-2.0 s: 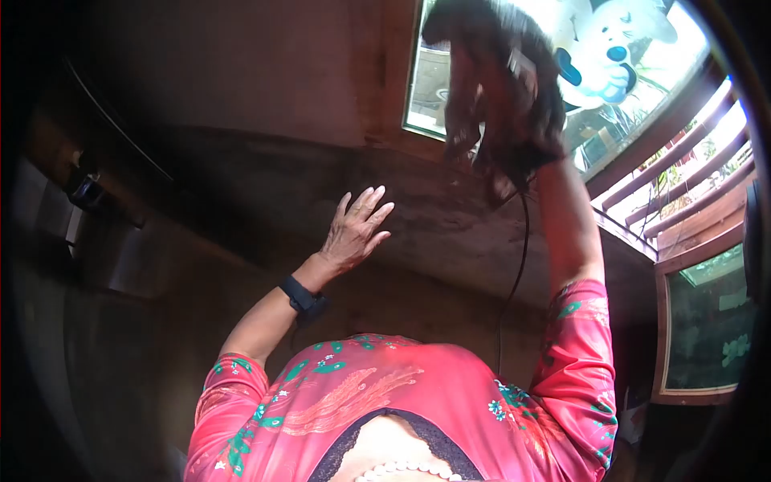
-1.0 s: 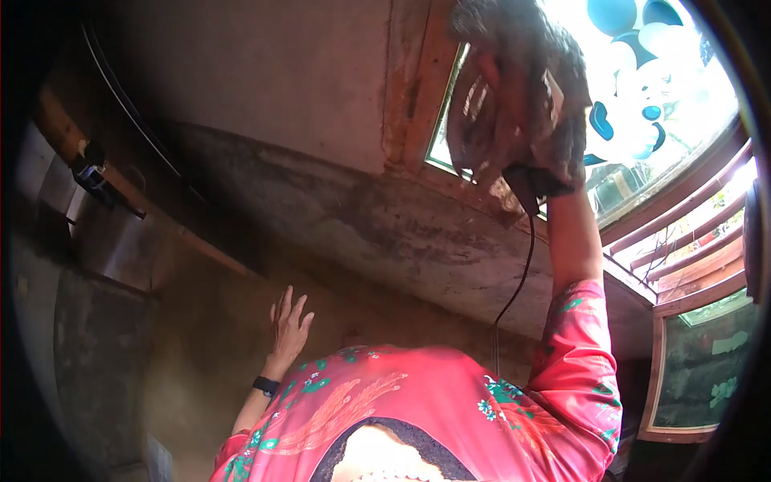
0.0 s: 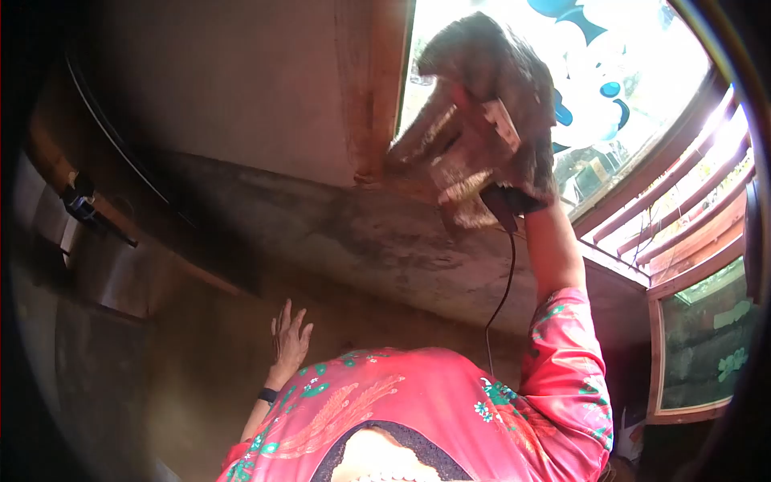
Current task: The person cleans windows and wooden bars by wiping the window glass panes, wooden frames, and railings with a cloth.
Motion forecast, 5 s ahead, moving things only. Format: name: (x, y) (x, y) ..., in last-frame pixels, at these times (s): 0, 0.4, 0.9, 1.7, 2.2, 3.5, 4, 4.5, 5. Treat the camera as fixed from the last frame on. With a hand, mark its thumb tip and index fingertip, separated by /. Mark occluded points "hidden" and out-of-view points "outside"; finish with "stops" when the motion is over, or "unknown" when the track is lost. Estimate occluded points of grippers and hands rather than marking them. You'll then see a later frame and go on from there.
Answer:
grey-brown cleaning cloth: (484, 108) (561, 187) (557, 156) (515, 145) (517, 128) (465, 57) (512, 186) (628, 176) (658, 125)
right hand: (479, 98)/(500, 56) (559, 163)/(594, 143) (537, 137)/(565, 104) (493, 129)/(515, 105) (496, 116)/(503, 87) (466, 64)/(468, 29) (520, 176)/(529, 147) (620, 147)/(642, 121) (643, 68)/(659, 40)

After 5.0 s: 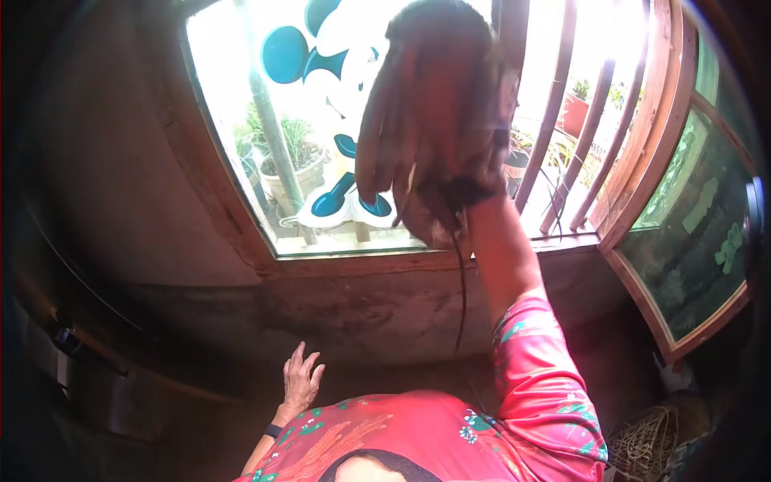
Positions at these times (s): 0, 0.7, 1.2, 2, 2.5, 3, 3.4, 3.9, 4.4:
grey-brown cleaning cloth: (436, 96) (457, 207) (436, 226) (483, 216) (484, 220) (482, 240) (533, 253) (518, 270) (515, 293)
wooden window sash with Minnie Mouse sticker: (343, 96) (343, 96) (343, 96) (343, 96) (361, 143) (360, 164) (390, 185) (400, 188) (400, 161)
left hand: (323, 365)/(317, 352) (343, 373)/(338, 359) (343, 359)/(339, 344) (389, 274)/(388, 244) (420, 256)/(425, 217) (409, 252)/(404, 209) (454, 374)/(453, 360) unknown
right hand: (382, 60)/(389, 15) (423, 219)/(436, 179) (429, 226)/(442, 194) (498, 159)/(497, 154) (495, 160)/(497, 160) (503, 168)/(495, 170) (514, 230)/(511, 217) (510, 243)/(506, 241) (474, 314)/(463, 305)

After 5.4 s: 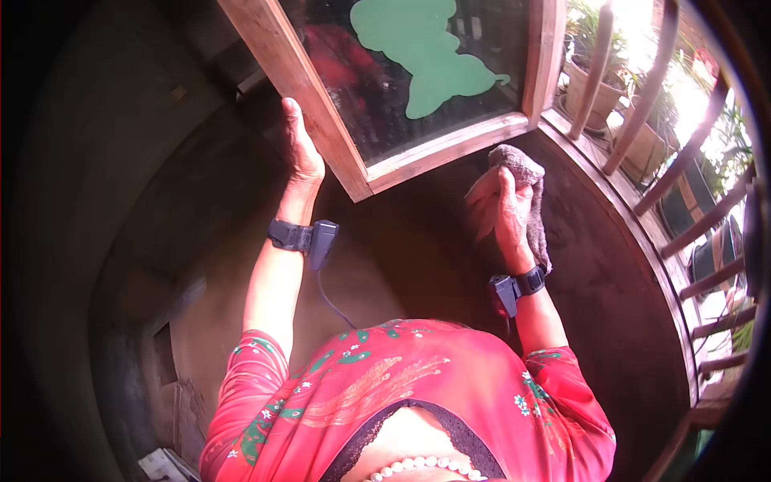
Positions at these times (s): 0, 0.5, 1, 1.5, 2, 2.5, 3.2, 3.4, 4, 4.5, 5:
grey-brown cleaning cloth: (512, 181) (399, 69) outside (358, 82) (396, 170) (486, 143) (413, 165) (404, 148) (508, 114) (405, 118) (389, 66)
wooden window sash with Minnie Mouse sticker: (416, 54) outside outside outside (420, 28) (420, 60) (421, 66) (427, 58) (417, 61) (420, 39) outside
left hand: (279, 98)/(294, 85) (276, 101)/(309, 86) (277, 103)/(314, 94) (287, 108)/(320, 99) (279, 101)/(303, 91) (273, 105)/(301, 90) (277, 99)/(294, 89) (275, 102)/(294, 89) (272, 103)/(283, 93) (269, 109)/(287, 96) (289, 108)/(316, 107)
right hand: (502, 168)/(490, 166) (375, 67)/(371, 56) outside (348, 92)/(342, 82) (377, 180)/(368, 162) (470, 137)/(467, 128) (392, 166)/(386, 159) (391, 160)/(387, 157) (472, 99)/(474, 103) (378, 129)/(386, 96) (374, 98)/(368, 81)

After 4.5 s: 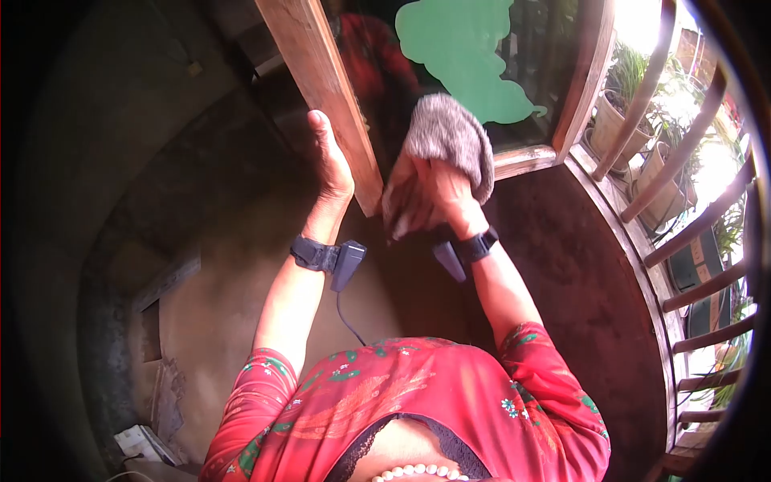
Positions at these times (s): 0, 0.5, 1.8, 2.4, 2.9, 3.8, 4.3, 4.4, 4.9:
grey-brown cleaning cloth: (443, 142) (433, 82) outside outside outside (553, 105) (563, 34) (562, 30) (517, 109)
wooden window sash with Minnie Mouse sticker: (464, 54) outside outside outside outside outside stops
left hand: (300, 115)/(317, 98) (321, 114)/(348, 115) (320, 115)/(347, 134) (310, 110)/(350, 118) (314, 116)/(339, 105) (296, 116)/(308, 102) stops
right hand: (413, 150)/(426, 115) (413, 115)/(407, 94) outside outside outside (531, 95)/(533, 108) (520, 25)/(526, 37) (514, 19)/(522, 34) (488, 119)/(496, 128)

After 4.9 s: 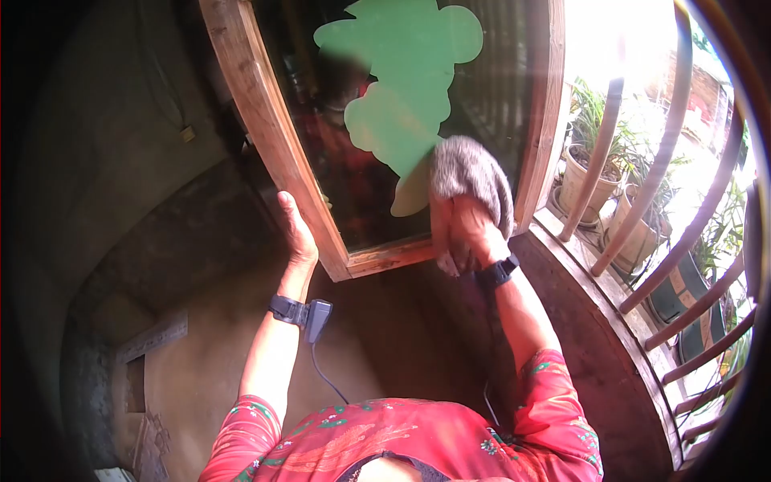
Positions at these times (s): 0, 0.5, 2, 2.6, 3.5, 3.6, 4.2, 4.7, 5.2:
grey-brown cleaning cloth: (470, 181) (475, 148) (506, 124) (499, 226) (464, 237) (435, 251) (361, 265) (381, 283) (404, 312)
wooden window sash with Minnie Mouse sticker: (404, 84) (402, 86) (400, 97) (406, 125) (409, 161) (408, 164) (405, 176) stops
left hand: (274, 192)/(293, 177) (273, 194)/(297, 179) (274, 194)/(289, 179) (279, 191)/(285, 178) (284, 188)/(281, 179) (284, 187)/(282, 178) (338, 286)/(342, 279) (352, 287)/(366, 271) (388, 278)/(406, 273)
right hand: (442, 193)/(453, 201) (437, 133)/(446, 142) (473, 122)/(482, 128) (482, 214)/(486, 223) (431, 236)/(431, 240) (395, 246)/(396, 249) (384, 216)/(370, 211) (407, 230)/(393, 228) (422, 302)/(403, 295)

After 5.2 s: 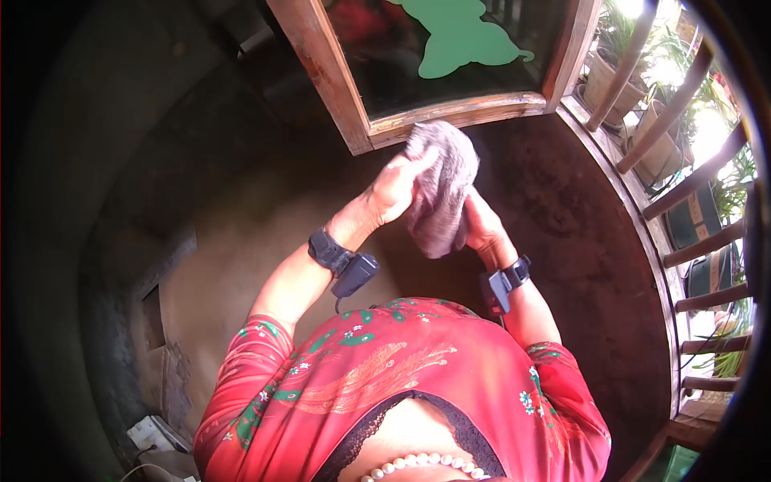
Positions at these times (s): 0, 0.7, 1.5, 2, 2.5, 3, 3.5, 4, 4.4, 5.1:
grey-brown cleaning cloth: (441, 183) (516, 86) (420, 28) (403, 79) (510, 61) outside outside hidden hidden hidden
wooden window sash with Minnie Mouse sticker: (452, 36) (443, 30) (387, 34) (444, 11) outside outside outside outside outside outside
left hand: (425, 142)/(444, 139) (316, 84)/(331, 75) (326, 83)/(338, 75) (323, 81)/(333, 77) (323, 83)/(329, 77) (325, 89)/(317, 79) (325, 91)/(313, 80) (332, 89)/(328, 82) (334, 90)/(321, 79) (328, 90)/(332, 83)
right hand: (459, 173)/(435, 167) (495, 92)/(508, 84) outside (376, 100)/(363, 76) (496, 72)/(493, 50) outside unknown

